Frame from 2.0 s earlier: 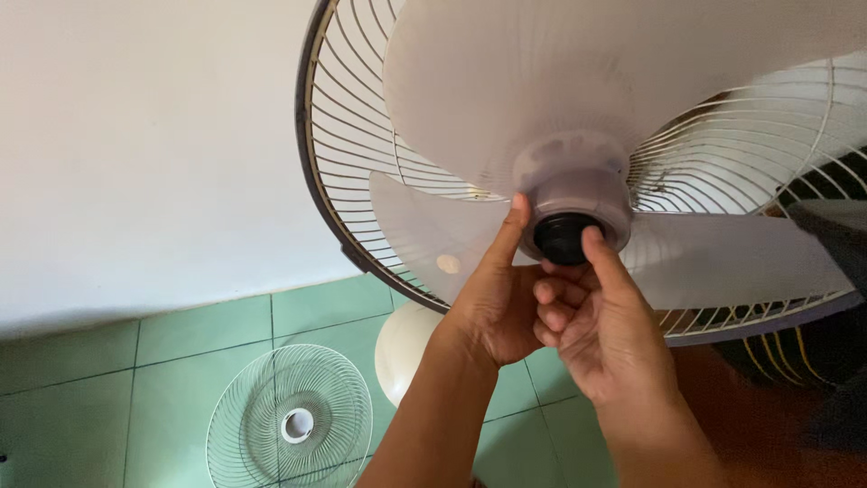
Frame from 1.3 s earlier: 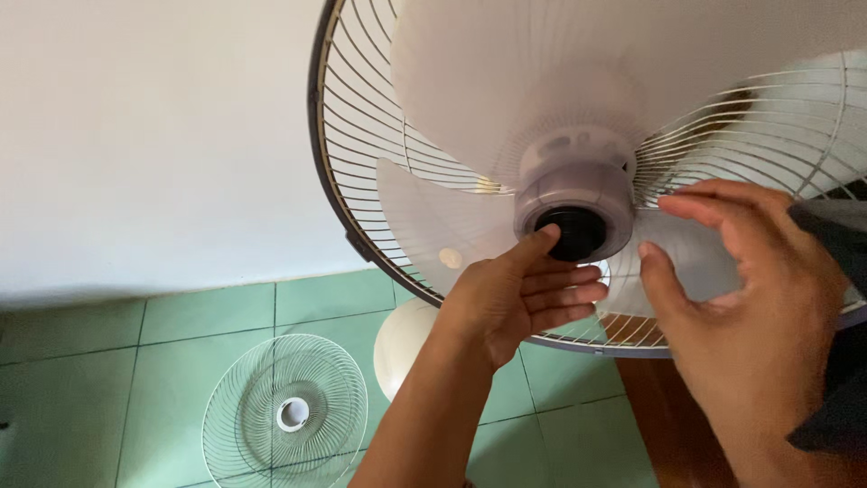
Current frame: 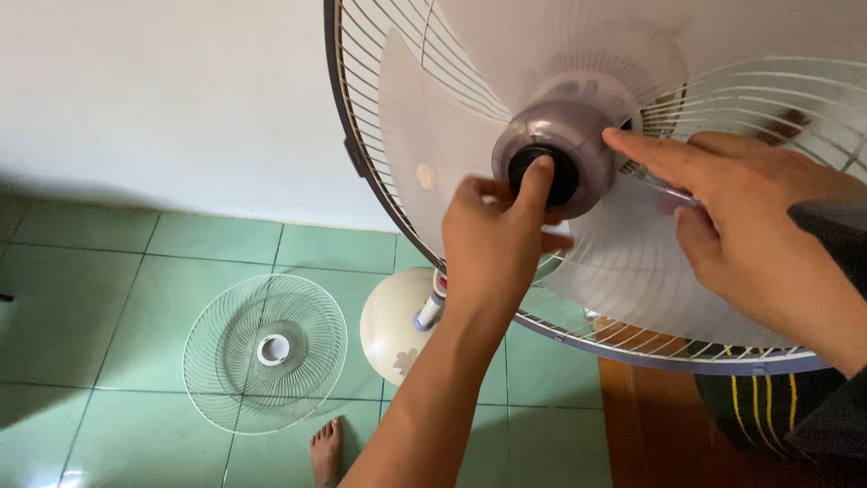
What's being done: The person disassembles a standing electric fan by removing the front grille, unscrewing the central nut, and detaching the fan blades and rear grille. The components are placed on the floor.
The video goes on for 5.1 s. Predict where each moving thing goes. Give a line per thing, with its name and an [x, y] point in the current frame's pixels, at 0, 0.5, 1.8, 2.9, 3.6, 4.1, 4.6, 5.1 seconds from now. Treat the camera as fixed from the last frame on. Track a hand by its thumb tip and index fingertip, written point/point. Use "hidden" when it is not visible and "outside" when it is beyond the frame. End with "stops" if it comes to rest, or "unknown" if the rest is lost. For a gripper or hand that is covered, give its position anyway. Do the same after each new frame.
black blade cap nut: [543, 175] [540, 177] [541, 181] [544, 175] [554, 181] [545, 197] [502, 185] [445, 229]
left hand: [547, 173]/[515, 193] [566, 189]/[515, 174] [568, 188]/[511, 189] [565, 187]/[518, 177] [558, 213]/[523, 152] [538, 225]/[534, 177] [488, 219]/[489, 179] [424, 230]/[471, 222]
right hand: [689, 215]/[620, 135] [690, 220]/[621, 137] [682, 224]/[618, 143] [689, 209]/[621, 135] [699, 212]/[629, 138] [695, 215]/[627, 142] [687, 220]/[629, 145] [672, 221]/[675, 136]

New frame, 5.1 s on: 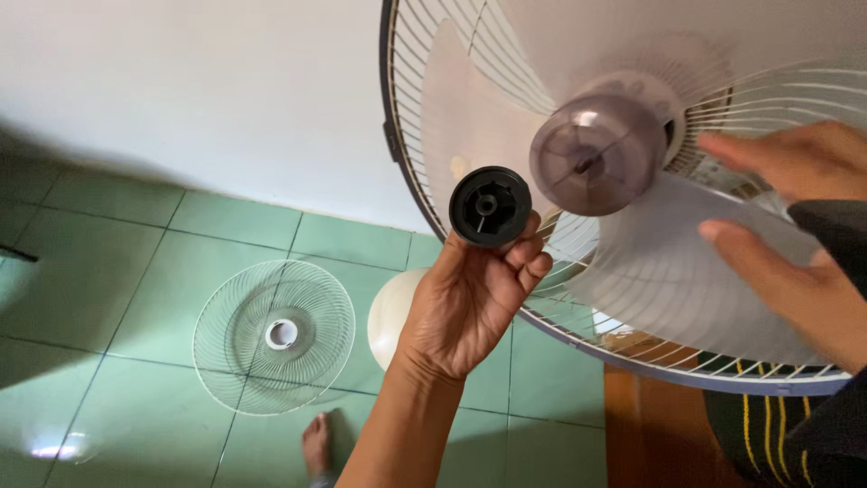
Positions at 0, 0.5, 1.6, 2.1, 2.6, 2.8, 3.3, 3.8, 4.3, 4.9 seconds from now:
black blade cap nut: [489, 206] [358, 287] [361, 343] [371, 346] [353, 362] stops
translucent three-blade fan propeller: [596, 155] [596, 155] [596, 155] [596, 155] [596, 155] [596, 155] [596, 155] [596, 155] [609, 89] [628, 91]
left hand: [461, 213]/[507, 209] [344, 261]/[410, 286] [320, 414]/[331, 413] [321, 386]/[331, 384] [316, 395]/[325, 394] [301, 358]/[311, 361] [291, 251]/[303, 253] [498, 203]/[494, 176] [565, 159]/[549, 99] [569, 152]/[586, 60]
right hand: [705, 228]/[715, 144] [421, 369]/[409, 243] [369, 360]/[370, 338] [382, 360]/[384, 339] [380, 360]/[383, 339] [375, 324]/[374, 314] [378, 252]/[380, 237] [683, 193]/[705, 176] [633, 156]/[686, 118] [605, 162]/[684, 172]

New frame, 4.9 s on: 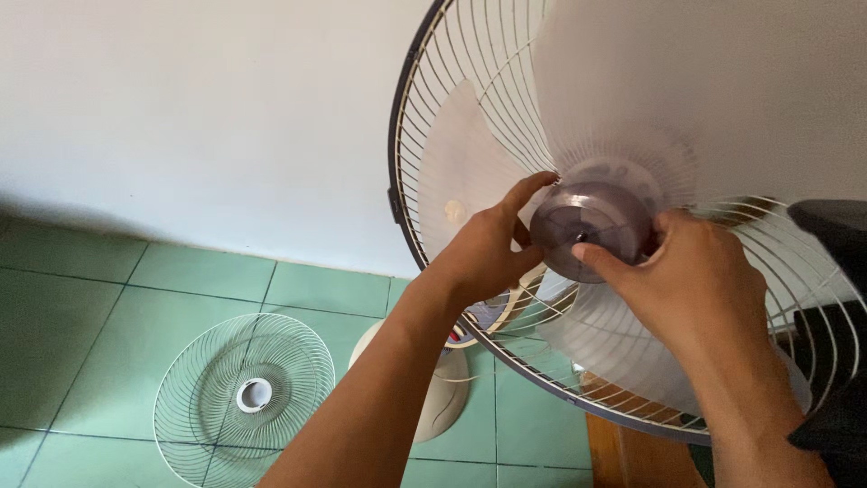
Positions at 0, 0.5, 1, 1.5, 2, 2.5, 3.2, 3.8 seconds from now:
translucent three-blade fan propeller: [591, 228] [592, 233] [588, 246] [587, 244] [568, 264] [452, 285] [254, 376] [238, 367]
left hand: [542, 253]/[552, 171] [546, 241]/[554, 182] [540, 255]/[549, 194] [549, 251]/[544, 191] [522, 268]/[525, 212] [407, 299]/[410, 244] [218, 380]/[245, 365] [177, 413]/[204, 376]
right hand: [575, 262]/[645, 270] [586, 256]/[639, 274] [581, 264]/[646, 285] [613, 294]/[626, 246] [618, 297]/[620, 256] [570, 371]/[545, 340] [300, 470]/[283, 411] [348, 420]/[353, 397]

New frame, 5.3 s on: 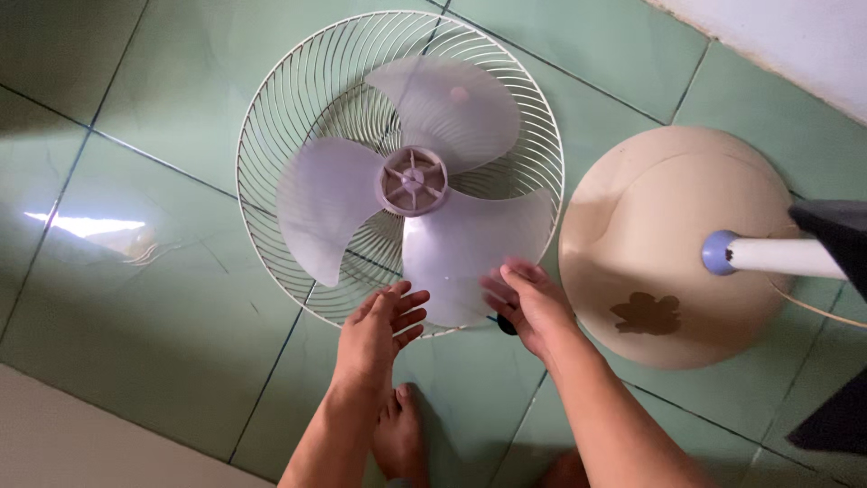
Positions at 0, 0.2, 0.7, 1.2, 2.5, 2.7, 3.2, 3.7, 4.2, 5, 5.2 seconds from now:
right hand: [509, 271]/[509, 264] [525, 287]/[516, 285] unknown

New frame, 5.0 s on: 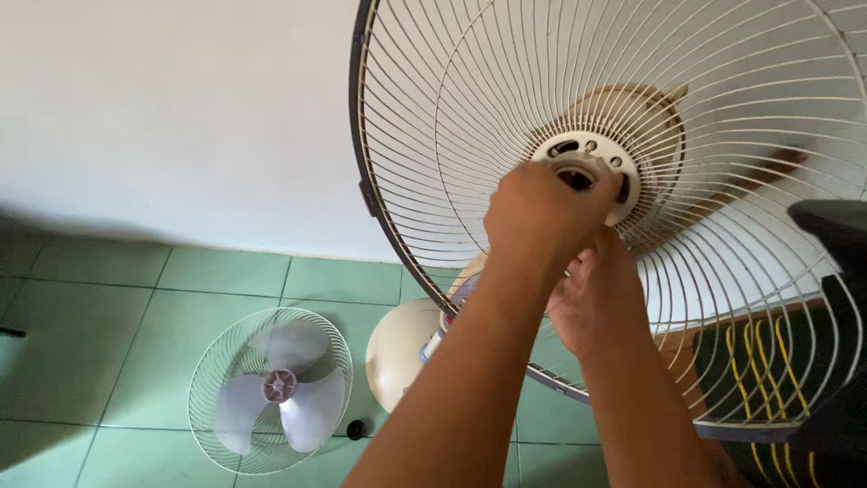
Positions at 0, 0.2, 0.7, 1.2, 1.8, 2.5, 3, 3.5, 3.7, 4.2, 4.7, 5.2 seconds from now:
left hand: [618, 183]/[560, 206] [614, 174]/[557, 199] [597, 174]/[553, 198] [575, 158]/[550, 217] [573, 147]/[574, 216] [540, 155]/[565, 225] [527, 170]/[535, 219] [511, 180]/[528, 208] [496, 173]/[523, 160] [506, 193]/[531, 176] [511, 198]/[535, 185] [513, 196]/[537, 177]
right hand: [593, 221]/[565, 215] [612, 215]/[549, 224] [559, 218]/[537, 217] [566, 219]/[546, 215] [560, 211]/[540, 217] [560, 213]/[537, 227] [556, 210]/[528, 223] [556, 217]/[527, 226] [605, 244]/[596, 216] [613, 233]/[623, 175] [601, 243]/[615, 181] [603, 241]/[617, 179]

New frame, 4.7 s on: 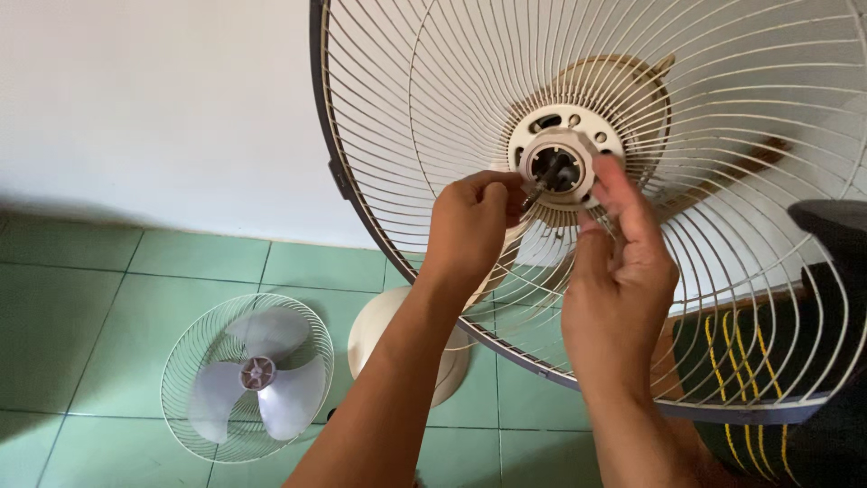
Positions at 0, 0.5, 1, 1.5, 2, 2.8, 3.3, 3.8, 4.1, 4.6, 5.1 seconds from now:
left hand: [496, 184]/[521, 171] [497, 181]/[524, 161] [503, 174]/[533, 139] [504, 171]/[532, 135] [501, 186]/[518, 155] [506, 171]/[535, 141] [504, 171]/[522, 145] [511, 169]/[526, 148] [509, 182]/[525, 149] [504, 177]/[519, 163] [518, 172]/[524, 164]
right hand: [589, 232]/[605, 166] [591, 230]/[607, 164] [585, 240]/[612, 168] [589, 241]/[619, 172] [603, 237]/[631, 163] [580, 252]/[612, 185] [591, 230]/[627, 153] [594, 239]/[635, 166] [599, 229]/[644, 155] [608, 209]/[634, 118] [609, 187]/[612, 112]

